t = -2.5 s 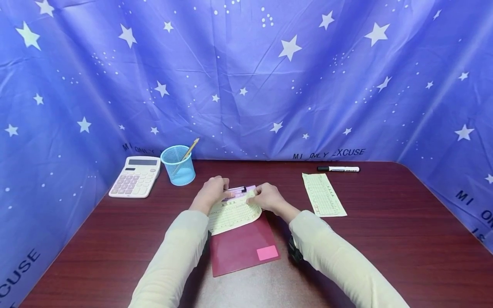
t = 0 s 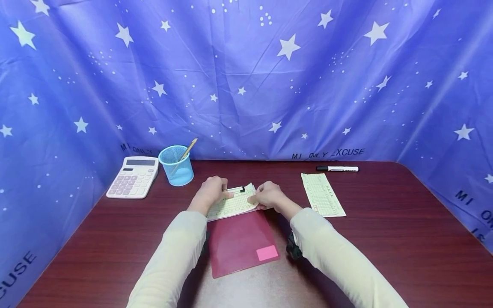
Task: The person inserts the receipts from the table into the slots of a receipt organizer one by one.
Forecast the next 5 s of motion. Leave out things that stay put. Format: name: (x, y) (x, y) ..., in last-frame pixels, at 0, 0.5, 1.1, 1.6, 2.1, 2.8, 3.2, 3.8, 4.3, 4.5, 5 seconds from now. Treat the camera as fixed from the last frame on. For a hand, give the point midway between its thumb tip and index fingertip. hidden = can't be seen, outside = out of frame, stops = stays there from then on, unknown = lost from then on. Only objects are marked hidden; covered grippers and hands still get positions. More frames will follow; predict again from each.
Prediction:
pale yellow receipt: (322, 194) (322, 194) (322, 194) (322, 194) (323, 195) (322, 197) (322, 197) (320, 194) (310, 187) (296, 188) (255, 212)
right hand: (255, 202) (259, 204) (266, 198) (319, 197) (341, 206) (337, 216) (340, 213) (342, 206) (335, 190) (322, 188) (278, 200)

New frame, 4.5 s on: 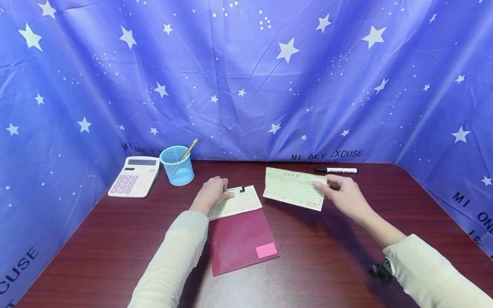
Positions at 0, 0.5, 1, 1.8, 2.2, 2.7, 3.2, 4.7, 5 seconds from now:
pale yellow receipt: (294, 188) (253, 211) (236, 211) (231, 208) (230, 205) stops
right hand: (320, 188) (276, 200) (256, 205) (252, 205) stops

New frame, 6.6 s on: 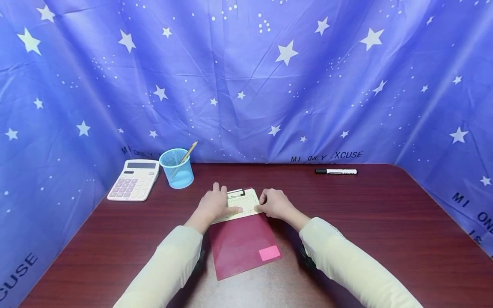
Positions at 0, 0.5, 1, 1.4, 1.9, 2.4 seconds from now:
pale yellow receipt: (233, 206) (232, 206) (235, 206) (248, 202) (263, 197) (265, 195)
maroon clipboard: (241, 232) (240, 231) (242, 231) (252, 225) (266, 220) (270, 216)
left hand: (235, 202) (217, 209) (220, 221) (233, 214) (249, 207) (251, 205)
right hand: (262, 208) (255, 213) (257, 219) (269, 218) (283, 212) (285, 209)

